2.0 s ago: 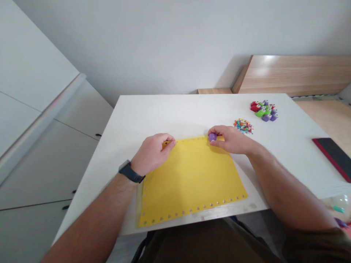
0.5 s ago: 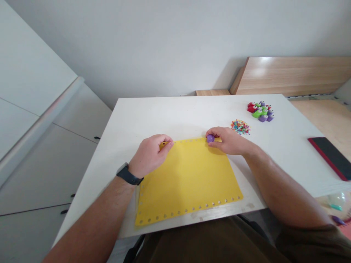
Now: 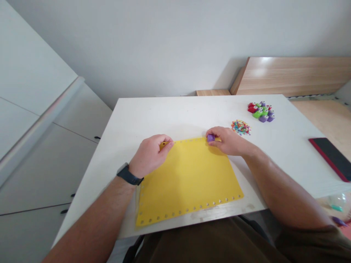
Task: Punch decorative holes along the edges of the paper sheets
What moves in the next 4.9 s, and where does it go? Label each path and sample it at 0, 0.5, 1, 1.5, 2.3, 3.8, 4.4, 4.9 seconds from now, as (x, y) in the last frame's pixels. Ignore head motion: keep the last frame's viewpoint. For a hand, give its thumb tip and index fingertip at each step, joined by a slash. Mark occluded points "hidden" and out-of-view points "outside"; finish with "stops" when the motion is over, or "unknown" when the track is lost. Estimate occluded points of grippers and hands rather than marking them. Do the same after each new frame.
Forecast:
small purple hole punch: (211, 137) (210, 137) (210, 137) (213, 137) (214, 136) (213, 136) (214, 136) (217, 134)
right hand: (210, 143)/(208, 140) (210, 142)/(208, 141) (210, 142)/(208, 140) (213, 141)/(210, 138) (214, 142)/(211, 138) (213, 140)/(211, 139) (213, 141)/(210, 137) (218, 140)/(214, 136)

